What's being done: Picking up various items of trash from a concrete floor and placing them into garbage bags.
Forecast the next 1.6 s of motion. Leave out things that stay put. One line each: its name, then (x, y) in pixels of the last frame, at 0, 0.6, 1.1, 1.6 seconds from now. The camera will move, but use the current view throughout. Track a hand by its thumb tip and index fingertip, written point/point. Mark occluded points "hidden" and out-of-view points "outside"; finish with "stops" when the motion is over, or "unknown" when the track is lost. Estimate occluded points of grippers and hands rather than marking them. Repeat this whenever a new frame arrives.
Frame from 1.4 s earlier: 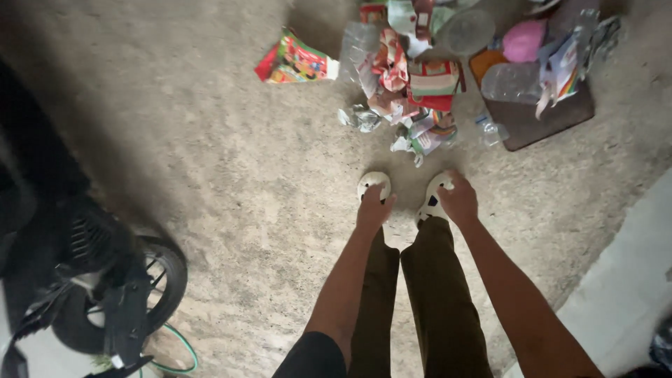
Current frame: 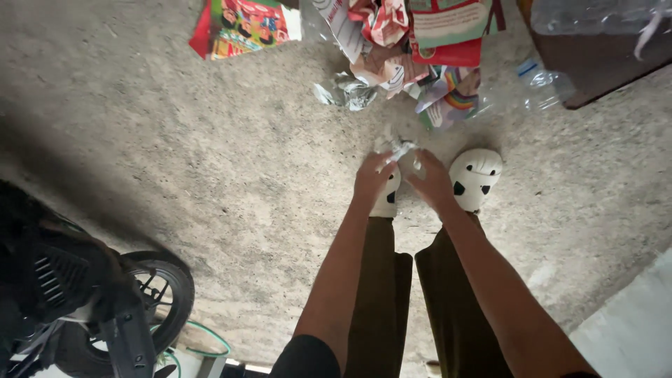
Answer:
crumpled white printed paper: (398, 150) (405, 149) (461, 141) hidden
left hand: (395, 164)/(393, 151) (405, 180)/(412, 160) (487, 207)/(500, 167) (591, 255)/(469, 159)
right hand: (406, 176)/(417, 151) (415, 176)/(427, 147) (513, 176)/(535, 151) unknown

